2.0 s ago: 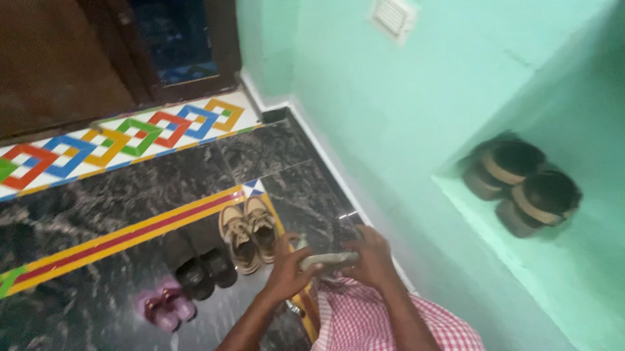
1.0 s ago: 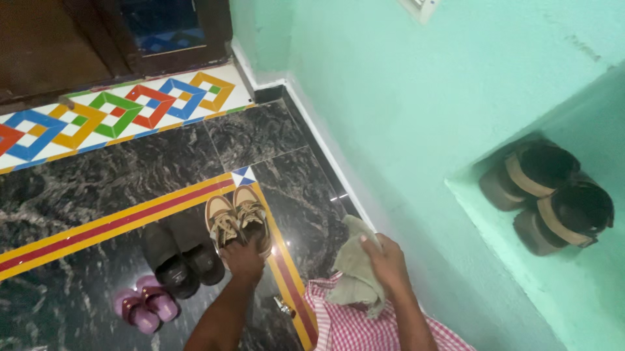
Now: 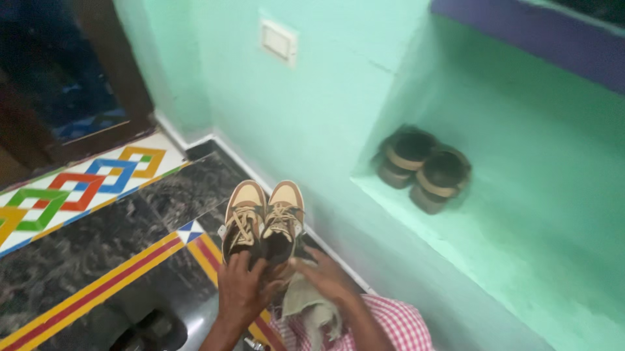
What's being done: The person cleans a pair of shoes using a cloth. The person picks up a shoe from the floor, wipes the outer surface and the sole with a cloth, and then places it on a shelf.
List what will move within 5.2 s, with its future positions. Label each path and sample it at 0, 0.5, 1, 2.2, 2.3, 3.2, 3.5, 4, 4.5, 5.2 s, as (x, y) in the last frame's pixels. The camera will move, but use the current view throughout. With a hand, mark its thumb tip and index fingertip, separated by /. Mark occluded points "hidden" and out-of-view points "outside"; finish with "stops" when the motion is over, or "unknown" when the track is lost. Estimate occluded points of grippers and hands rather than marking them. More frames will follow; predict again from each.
tan and brown sneaker: (244, 222) (470, 258) hidden outside outside outside outside outside outside outside
tan and brown sneaker: (283, 226) (364, 230) (452, 257) (533, 287) stops
grey-green cloth: (311, 307) (342, 332) (405, 339) outside outside (499, 279) (462, 246) (456, 236) (448, 245) (437, 254)
left hand: (278, 285)/(265, 265) (325, 295)/(317, 281) (374, 276)/(398, 259) (451, 257)/(423, 219) (446, 249)/(417, 214) (427, 232)/(404, 215) (428, 232)/(418, 225) (429, 224)/(421, 219) (430, 221)/(416, 234) (425, 227)/(420, 236)
right hand: (293, 264)/(306, 248) (329, 279)/(336, 249) (433, 287)/(422, 265) outside outside (486, 279)/(490, 267) (429, 254)/(457, 235) (444, 252)/(467, 227) (438, 254)/(454, 238) (430, 278)/(440, 249)

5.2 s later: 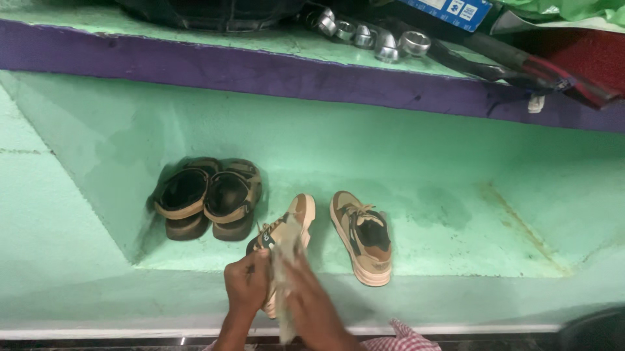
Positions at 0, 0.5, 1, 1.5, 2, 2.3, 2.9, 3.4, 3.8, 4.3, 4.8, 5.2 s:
tan and brown sneaker: (280, 244) (280, 256) (275, 249) (281, 254) (277, 263) (290, 263) (288, 274) (289, 276) (282, 273) (296, 273) (302, 278) (306, 279)
grey-green cloth: (286, 268) (297, 223) (287, 246) (309, 233) (293, 222) (297, 240) (324, 237) (324, 241) (315, 242) (318, 237) (301, 245) (321, 237)
left hand: (264, 251)/(269, 259) (280, 260)/(277, 260) (264, 253)/(265, 261) (285, 267)/(273, 280) (295, 283)/(277, 288) (312, 297)/(280, 297) (294, 309)/(238, 258) (294, 317)/(271, 276) (260, 313)/(260, 269) (273, 295)/(280, 284) (286, 301)/(281, 280) (289, 307)/(280, 282)
right hand: (292, 294)/(286, 261) (298, 229)/(300, 207) (282, 265)/(293, 229) (302, 249)/(313, 220) (295, 241)/(295, 214) (302, 255)/(300, 229) (320, 236)/(327, 220) (324, 239)/(332, 224) (322, 240)/(311, 232) (320, 246)/(318, 234) (289, 273)/(289, 255) (318, 216)/(317, 207)

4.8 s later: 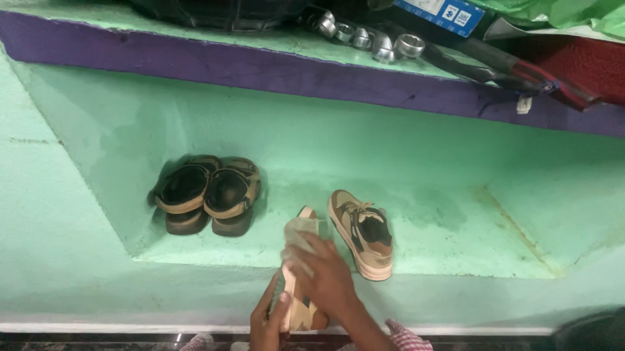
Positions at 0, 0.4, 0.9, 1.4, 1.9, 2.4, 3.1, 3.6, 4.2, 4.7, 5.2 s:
tan and brown sneaker: (301, 273) (304, 274) (296, 248) (286, 256) (285, 240) (286, 251) (279, 241) (281, 233) (290, 232) (291, 245) (290, 244)
grey-green cloth: (301, 239) (320, 233) (296, 264) (289, 225) (286, 256) (289, 231) (308, 281) (290, 262) (292, 252) (326, 296) (317, 305)
left hand: (284, 294)/(280, 274) (288, 301)/(279, 276) (268, 288)/(273, 269) (267, 281)/(269, 262) (258, 273)/(266, 253) (264, 275)/(271, 257) (247, 247)/(284, 255) (244, 251)/(286, 245) (257, 257)/(278, 252) (261, 249)/(288, 262) (260, 249)/(289, 266)
right hand: (288, 266)/(288, 248) (317, 212)/(317, 204) (286, 298)/(287, 278) (281, 244)/(279, 230) (276, 283)/(275, 266) (281, 249)/(279, 239) (304, 308)/(296, 295) (278, 291)/(272, 275) (280, 284)/(280, 267) (308, 281)/(338, 269) (290, 275)/(315, 257)

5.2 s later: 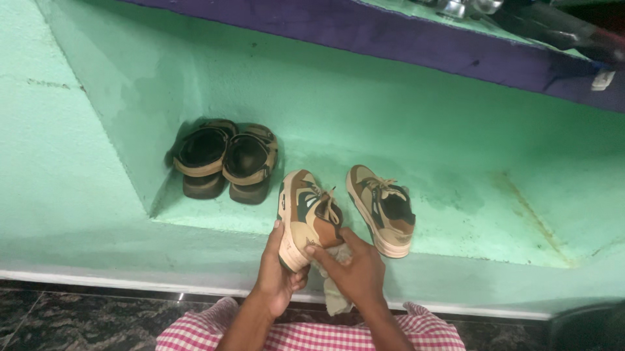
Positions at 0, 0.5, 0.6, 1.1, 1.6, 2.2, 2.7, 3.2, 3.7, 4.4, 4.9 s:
tan and brown sneaker: (308, 219) (305, 208) (305, 207) (308, 198) (323, 223) (307, 226) (303, 222) (328, 214) (308, 219) (285, 225) (285, 228)
grey-green cloth: (335, 283) (297, 241) (286, 242) (302, 221) (295, 259) (323, 260) (351, 239) (329, 271) (313, 243) (324, 215) (323, 214)
left hand: (276, 223)/(305, 242) (263, 225)/(303, 225) (261, 228)/(305, 225) (273, 236)/(306, 234) (279, 231)/(317, 234) (266, 238)/(295, 239) (307, 244)/(274, 221) (315, 266)/(312, 230) (297, 257)/(278, 215) (297, 257)/(277, 235) (279, 255)/(274, 241)
right hand: (309, 251)/(332, 235) (309, 268)/(314, 251) (291, 277)/(285, 255) (291, 235)/(296, 225) (301, 288)/(297, 269) (330, 256)/(327, 242) (362, 233)/(361, 226) (320, 220)/(327, 203) (317, 258)/(305, 241) (318, 240)/(319, 213) (336, 224)/(326, 206)

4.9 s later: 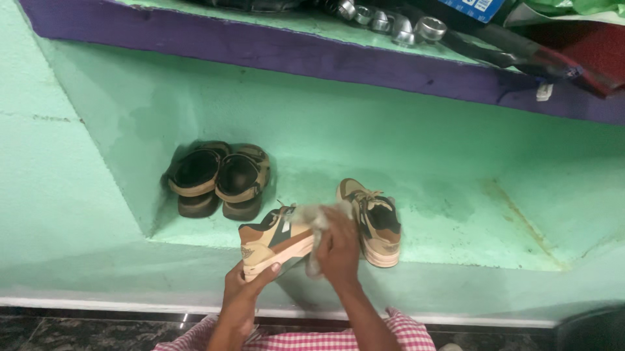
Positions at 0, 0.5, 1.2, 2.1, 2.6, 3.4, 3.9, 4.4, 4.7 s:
tan and brown sneaker: (281, 241) (285, 230) (283, 243) (293, 254) (289, 278) (296, 279) (298, 273) (280, 236) (282, 240)
grey-green cloth: (317, 226) (270, 251) (322, 227) (349, 231) (307, 247) (284, 256) (334, 233) (305, 312) (316, 313)
left hand: (276, 268)/(271, 254) (276, 280)/(265, 255) (278, 277)/(271, 263) (286, 296)/(268, 272) (291, 313)/(269, 262) (280, 293)/(276, 263) (287, 296)/(271, 259) (285, 273)/(246, 248) (295, 287)/(259, 256)
right hand: (330, 236)/(320, 219) (286, 270)/(268, 258) (324, 245)/(321, 231) (365, 223)/(359, 218) (310, 242)/(307, 233) (285, 270)/(282, 263) (345, 227)/(343, 211) (302, 274)/(304, 269) (310, 270)/(328, 281)

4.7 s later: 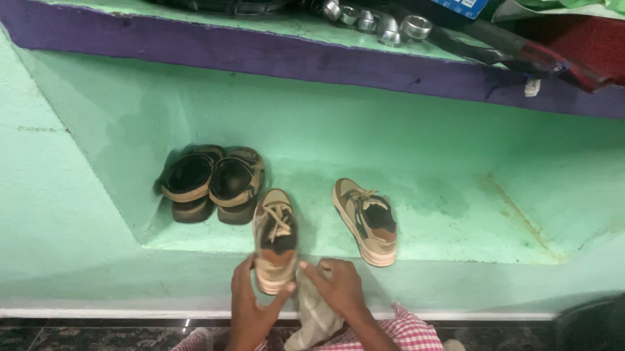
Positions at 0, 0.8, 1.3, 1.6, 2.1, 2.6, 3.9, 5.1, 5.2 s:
grey-green cloth: (312, 312) (314, 321) (320, 326) (323, 328) (321, 326) (357, 311) (376, 316) (312, 212) (312, 212)
left hand: (290, 287)/(254, 257) (272, 257)/(273, 253) (273, 231)/(271, 219) (279, 231)/(271, 215) (277, 246)/(245, 231) (292, 253)/(254, 217) (290, 246)/(263, 211) (287, 251)/(263, 212) (287, 250)/(263, 211)
right hand: (305, 269)/(324, 280) (296, 300)/(296, 278) (297, 303)/(291, 284) (297, 306)/(291, 282) (297, 300)/(297, 268) (308, 296)/(299, 267) (358, 272)/(354, 264) (289, 294)/(280, 285) (290, 295)/(281, 286)

